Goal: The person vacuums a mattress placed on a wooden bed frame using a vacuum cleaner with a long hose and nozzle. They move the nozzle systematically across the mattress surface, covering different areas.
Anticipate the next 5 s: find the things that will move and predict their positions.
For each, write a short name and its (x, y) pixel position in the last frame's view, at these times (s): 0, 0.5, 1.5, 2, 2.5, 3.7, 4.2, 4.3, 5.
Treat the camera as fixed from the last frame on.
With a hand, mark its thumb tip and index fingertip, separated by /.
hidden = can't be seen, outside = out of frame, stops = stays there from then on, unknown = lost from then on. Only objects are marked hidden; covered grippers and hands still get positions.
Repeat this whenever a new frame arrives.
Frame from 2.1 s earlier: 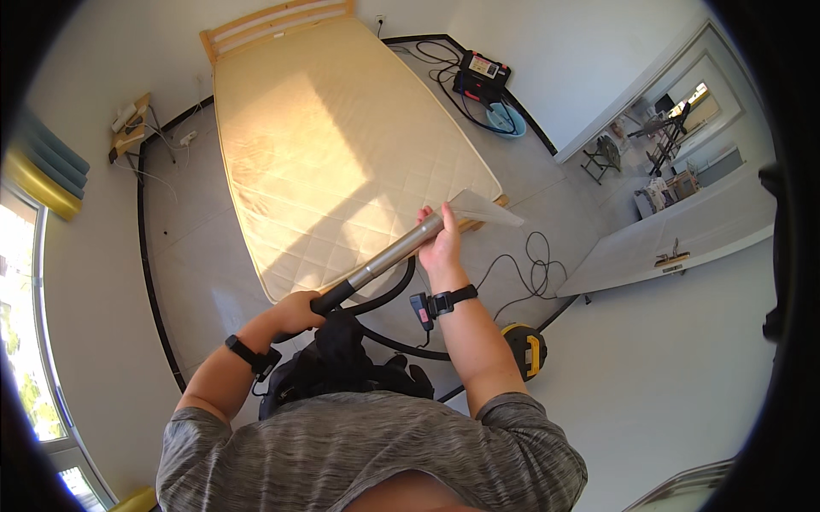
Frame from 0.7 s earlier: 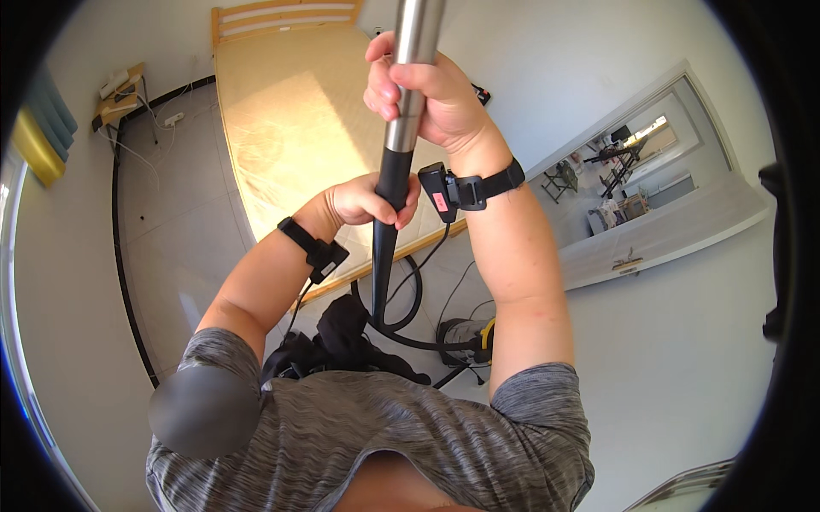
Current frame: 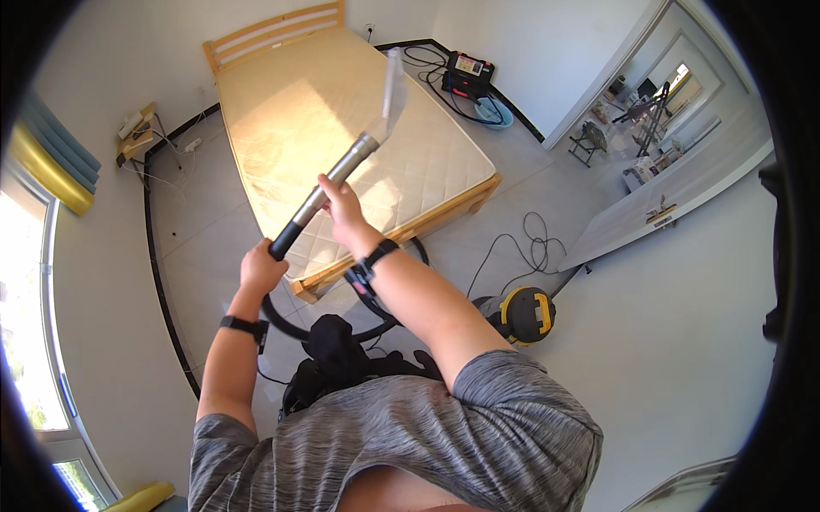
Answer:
metal vacuum wand with clear nozzle and black hose: (333, 179) (246, 230) (82, 298) (103, 221) (209, 208) (219, 102) (269, 97) (277, 100) (291, 130)
steel vacuum canister with yellow and black lid: (518, 317) (518, 317) (415, 332) (393, 334) (511, 316) stops
left hand: (281, 261)/(272, 249) (242, 334)/(245, 324) (93, 380)/(87, 375) (113, 301)/(122, 277) (170, 279)/(161, 265) (177, 137)/(179, 130) (242, 117)/(242, 117) (248, 120)/(247, 121) (255, 139)/(258, 143)
right hand: (318, 179)/(323, 181) (236, 197)/(240, 196) (73, 288)/(73, 280) (102, 147)/(103, 153) (223, 181)/(223, 188) (208, 131)/(221, 130) (232, 238)/(236, 246) (222, 194)/(232, 200) (306, 131)/(326, 125)

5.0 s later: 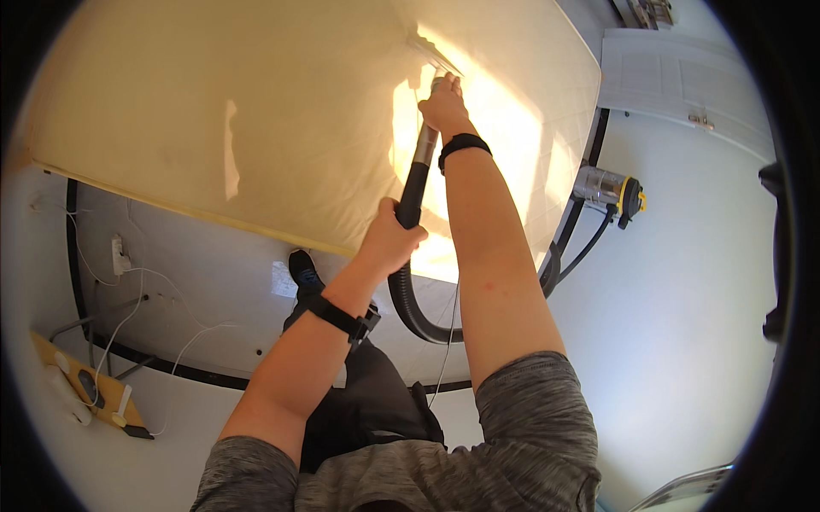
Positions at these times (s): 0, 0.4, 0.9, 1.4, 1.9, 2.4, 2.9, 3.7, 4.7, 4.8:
metal vacuum wand with clear nozzle and black hose: (428, 136) (405, 196) (367, 274) (345, 365) (411, 291) (385, 359) (292, 192) (320, 16) (269, 210) (252, 250)
left hand: (420, 232)/(403, 217) (395, 293)/(379, 274) (367, 361)/(350, 339) (358, 436)/(348, 416) (411, 365)/(400, 355) (391, 426)/(384, 420) (326, 344)/(324, 342) (317, 2)/outside (268, 186)/(288, 175) (251, 221)/(270, 211)
right hand: (425, 105)/(453, 76) (405, 160)/(431, 123) (375, 239)/(394, 193) (351, 325)/(362, 280) (413, 252)/(435, 212) (380, 328)/(396, 284) (317, 354)/(324, 317) (259, 110)/(275, 134) (228, 319)/(248, 323) (220, 355)/(240, 356)

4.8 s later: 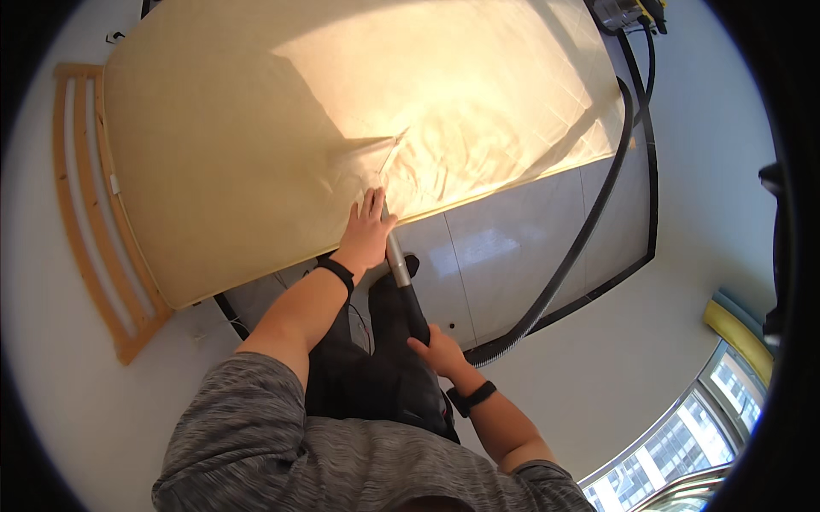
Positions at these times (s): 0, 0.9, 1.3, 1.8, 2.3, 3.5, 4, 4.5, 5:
metal vacuum wand with clear nozzle and black hose: (395, 256) (243, 117) (258, 110) (313, 233) (367, 337) (209, 134) (259, 264) (314, 352) (229, 267)
left hand: (381, 238)/(390, 222) (238, 101)/(246, 84) (253, 90)/(260, 83) (302, 210)/(311, 200) (354, 323)/(366, 310) (208, 116)/(216, 104) (252, 251)/(261, 237) (305, 343)/(314, 330) (228, 255)/(226, 231)
right hand: (410, 342)/(427, 336) (258, 199)/(288, 200) (264, 187)/(289, 191) (326, 326)/(351, 322) (387, 418)/(406, 412) (208, 206)/(232, 211) (271, 352)/(296, 351) (327, 430)/(351, 427) (263, 358)/(288, 351)

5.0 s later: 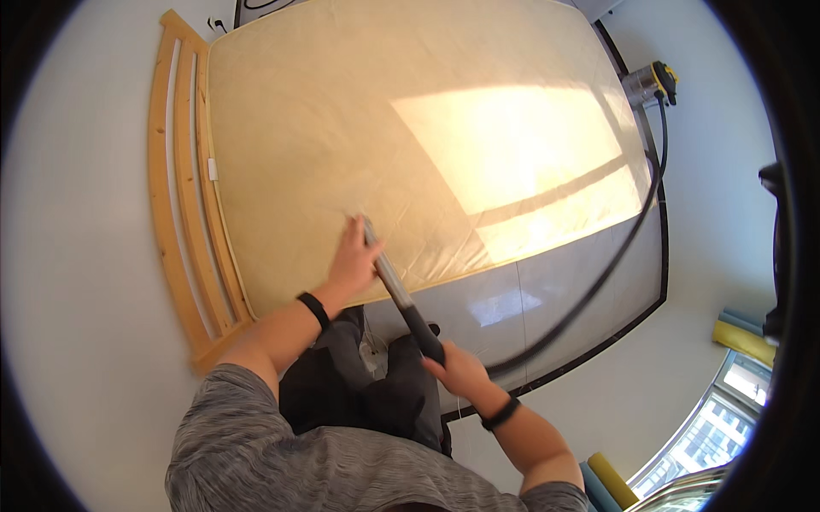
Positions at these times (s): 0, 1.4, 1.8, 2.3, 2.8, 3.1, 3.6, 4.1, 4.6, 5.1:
metal vacuum wand with clear nozzle and black hose: (388, 276) (343, 233) (386, 323) (423, 357) (297, 193) (300, 183) (334, 289) (397, 375) (285, 235) (273, 191)
left hand: (377, 267)/(384, 242) (333, 219)/(341, 205) (375, 310)/(383, 298) (415, 350)/(415, 331) (292, 190)/(291, 169) (292, 177)/(296, 158) (324, 284)/(328, 261) (395, 380)/(389, 350) (286, 239)/(276, 211) (261, 162)/(237, 155)
right hand: (423, 363)/(443, 357) (353, 309)/(375, 308) (412, 401)/(428, 390) (464, 430)/(481, 419) (332, 260)/(356, 260) (324, 248)/(347, 249) (364, 368)/(384, 360) (444, 441)/(461, 427) (335, 302)/(356, 292) (300, 250)/(322, 248)

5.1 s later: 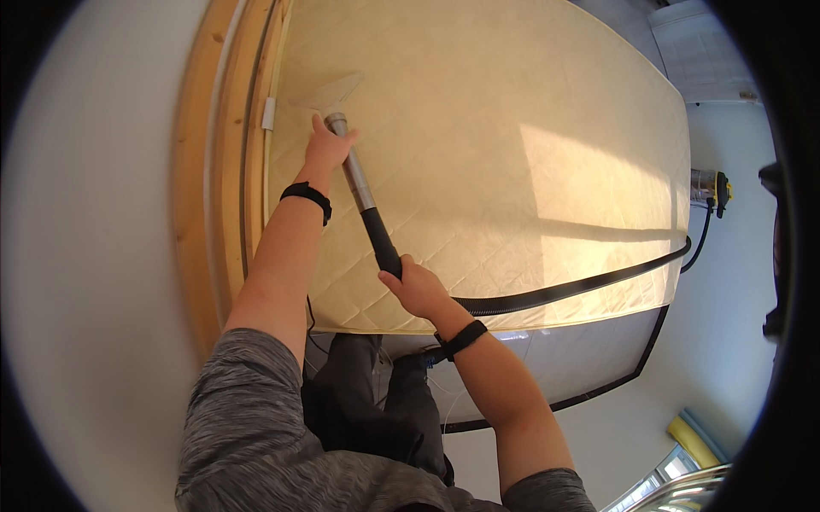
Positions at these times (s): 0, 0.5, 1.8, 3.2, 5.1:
metal vacuum wand with clear nozzle and black hose: (356, 179) (347, 269) (343, 189) (343, 329) (640, 357)
left hand: (344, 130)/(311, 109) (343, 231)/(309, 205) (332, 144)/(285, 124) (335, 288)/(296, 268) (641, 333)/(629, 336)
right hand: (380, 274)/(401, 274) (366, 369)/(387, 358) (384, 290)/(402, 281) (382, 412)/(398, 398) (649, 412)/(651, 409)

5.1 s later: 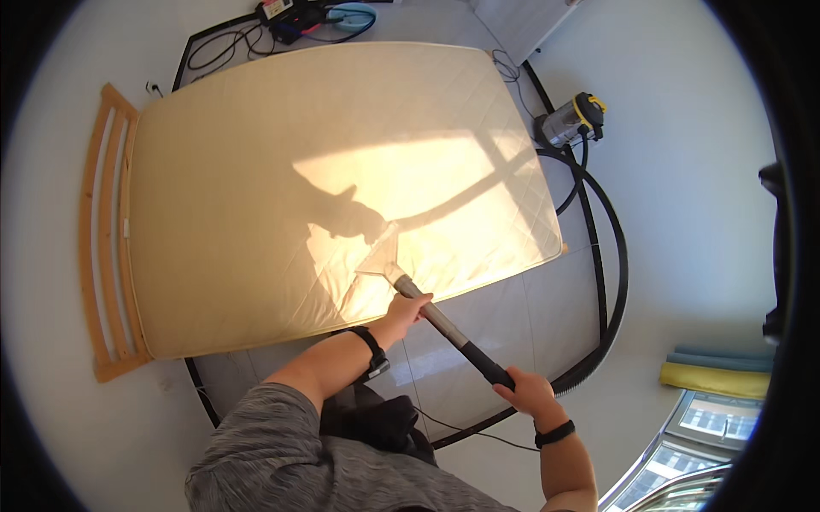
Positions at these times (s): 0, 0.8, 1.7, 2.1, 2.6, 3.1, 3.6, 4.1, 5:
metal vacuum wand with clear nozzle and black hose: (438, 321) (547, 249) (570, 169) (577, 182) (574, 180) (586, 180) (593, 184) (578, 192) (565, 158)
left hand: (432, 294)/(424, 302) (544, 226)/(537, 222) (565, 155)/(560, 160) (576, 173)/(571, 176) (572, 171)/(568, 175) (585, 171)/(581, 173) (591, 177)/(587, 182) (574, 187)/(568, 187) (560, 155)/(557, 159)
right hand: (495, 387)/(510, 382) (583, 334)/(600, 317) (757, 300)/(752, 281) (752, 251)/(743, 239) (754, 219)/(742, 199) (759, 188)/(752, 166) (749, 139)/(741, 119) (732, 116)/(724, 100) (716, 105)/(715, 94)

